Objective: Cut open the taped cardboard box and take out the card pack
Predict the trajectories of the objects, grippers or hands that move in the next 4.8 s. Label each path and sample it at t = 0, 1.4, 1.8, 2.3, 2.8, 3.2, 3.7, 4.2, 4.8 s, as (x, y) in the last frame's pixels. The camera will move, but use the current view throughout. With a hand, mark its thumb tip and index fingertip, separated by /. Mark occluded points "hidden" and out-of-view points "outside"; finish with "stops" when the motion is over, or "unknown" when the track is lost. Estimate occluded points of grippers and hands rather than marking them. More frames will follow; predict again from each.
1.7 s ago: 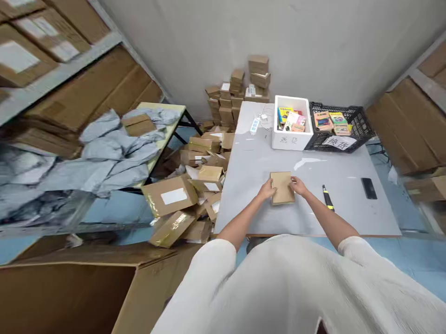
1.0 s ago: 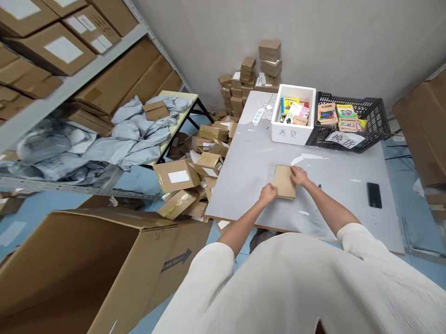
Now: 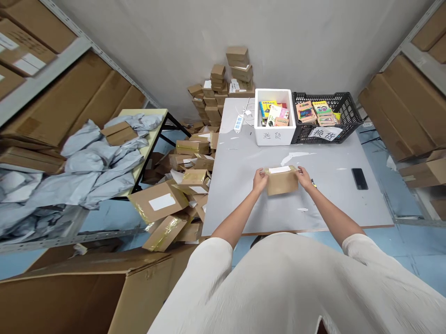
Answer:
left hand: (267, 176)/(263, 169) (267, 181)/(264, 180) (272, 180)/(267, 172) (268, 180)/(263, 174) (272, 185)/(269, 171) (270, 186)/(269, 184) (270, 189)/(266, 177) (274, 186)/(265, 173) (277, 175)/(273, 172)
right hand: (295, 171)/(296, 167) (297, 181)/(296, 181) (295, 179)/(297, 173) (296, 177)/(298, 175) (295, 184)/(295, 171) (294, 184)/(296, 181) (294, 190)/(294, 179) (297, 188)/(297, 182) (289, 178)/(285, 171)

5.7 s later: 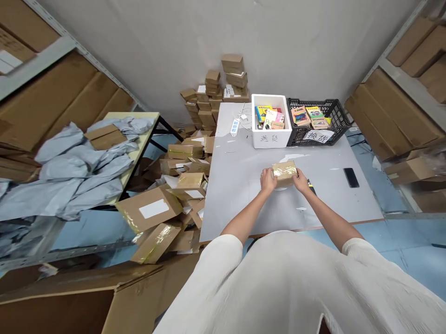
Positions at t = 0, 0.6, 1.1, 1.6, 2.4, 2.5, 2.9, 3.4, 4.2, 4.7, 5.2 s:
small taped cardboard box: (284, 173) (267, 176) (275, 179) (278, 182) (278, 180) (279, 181) (276, 181) (276, 180) (279, 181) stops
black and yellow utility knife: (311, 188) (311, 188) (311, 188) (313, 187) (306, 172) (297, 172) (279, 179) (276, 177) (301, 176) (306, 180) (311, 182)
left hand: (275, 176)/(275, 170) (255, 179)/(253, 172) (262, 181)/(261, 175) (264, 187)/(263, 181) (265, 186)/(266, 186) stops
right hand: (293, 175)/(293, 168) (279, 180)/(279, 175) (288, 182)/(289, 175) (308, 190)/(309, 187) (305, 175)/(303, 175) (297, 176)/(294, 173) (281, 182)/(279, 181) (279, 180)/(279, 180) (302, 178)/(301, 179) (309, 181)/(305, 181) (310, 185)/(306, 183)

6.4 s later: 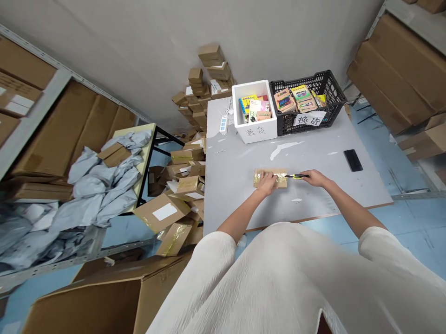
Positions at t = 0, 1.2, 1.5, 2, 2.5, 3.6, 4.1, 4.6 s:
small taped cardboard box: (270, 178) (263, 177) (263, 177) (263, 177) (263, 181) (262, 177) (258, 176) (256, 178)
black and yellow utility knife: (299, 176) (295, 178) (292, 180) (290, 178) (286, 167) (276, 166) (279, 174) (284, 172)
left hand: (275, 187)/(277, 180) (268, 178)/(269, 170) (265, 177)/(269, 169) (265, 177)/(270, 167) (267, 181)/(265, 171) (273, 189)/(269, 172) (263, 185)/(268, 175) (261, 187)/(266, 177)
right hand: (301, 178)/(298, 178) (292, 177)/(294, 179) (291, 182)/(286, 178) (291, 181)/(287, 175) (286, 171)/(285, 166) (273, 167)/(276, 166) (274, 172)/(276, 173) (285, 174)/(283, 173)

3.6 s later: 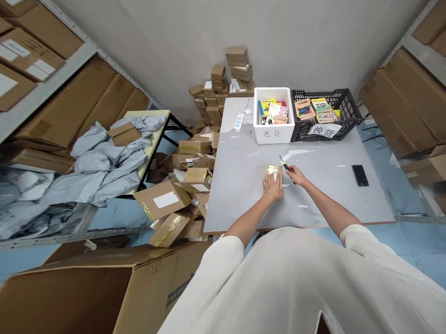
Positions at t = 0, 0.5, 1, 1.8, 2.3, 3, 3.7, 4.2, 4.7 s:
black and yellow utility knife: (288, 170) (290, 178) (295, 176) (296, 181) (296, 181) (293, 182) (296, 183) (294, 182) (305, 174)
left hand: (282, 192)/(279, 175) (273, 187)/(279, 178) (270, 189)/(277, 180) (272, 188)/(277, 178) (271, 178)/(277, 171) stops
right hand: (285, 170)/(288, 169) (286, 175)/(287, 177) (296, 178)/(294, 178) (294, 182)/(298, 184) (295, 182)/(292, 181) (293, 184)/(290, 179) (295, 184)/(292, 179) (294, 184)/(291, 178) (306, 178)/(304, 172)

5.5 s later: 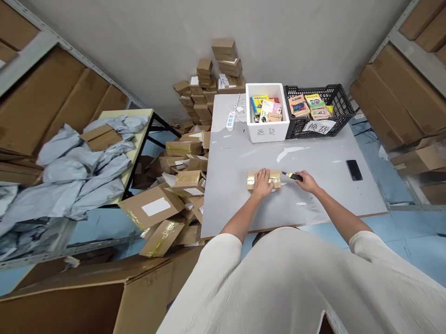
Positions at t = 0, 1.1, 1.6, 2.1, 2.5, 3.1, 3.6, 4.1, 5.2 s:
small taped cardboard box: (264, 180) (273, 176) (275, 182) (275, 178) (273, 178) (272, 177) (272, 178) (273, 178) (276, 177)
black and yellow utility knife: (295, 176) (294, 179) (295, 177) (296, 173) (282, 176) (276, 174) (275, 173) (279, 172) (299, 172)
left hand: (272, 181)/(271, 169) (266, 188)/(256, 175) (264, 184)/(256, 177) (262, 181)/(259, 176) (264, 182)/(262, 173) stops
right hand: (297, 180)/(294, 174) (290, 176)/(292, 176) (292, 176)/(293, 176) (294, 170)/(293, 170) (281, 177)/(279, 176) (275, 176)/(273, 176) (275, 176)/(274, 176) (278, 175)/(278, 176) (300, 173)/(300, 174)

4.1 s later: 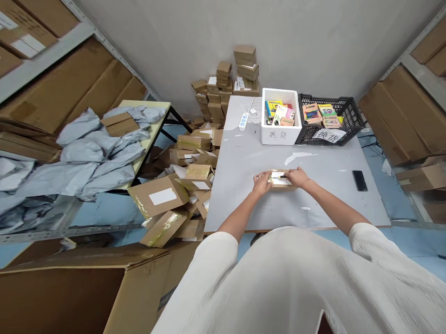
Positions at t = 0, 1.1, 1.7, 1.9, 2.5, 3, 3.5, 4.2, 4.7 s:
black and yellow utility knife: (287, 174) (307, 176) (312, 176) (312, 178) (304, 177) (305, 179) (304, 179) (308, 189) (308, 185)
left hand: (272, 184)/(273, 173) (270, 184)/(272, 174) (286, 188)/(288, 178) (289, 187)/(290, 181) (286, 188)/(289, 182) (286, 188)/(290, 182) (286, 188)/(290, 182) (286, 188)/(290, 182) (286, 179)/(291, 171)
right hand: (287, 177)/(286, 178) (308, 177)/(307, 179) (313, 177)/(310, 177) (313, 179)/(310, 179) (306, 177)/(303, 179) (307, 180)/(306, 183) (306, 179)/(304, 181) (303, 188)/(306, 192) (310, 184)/(306, 186)

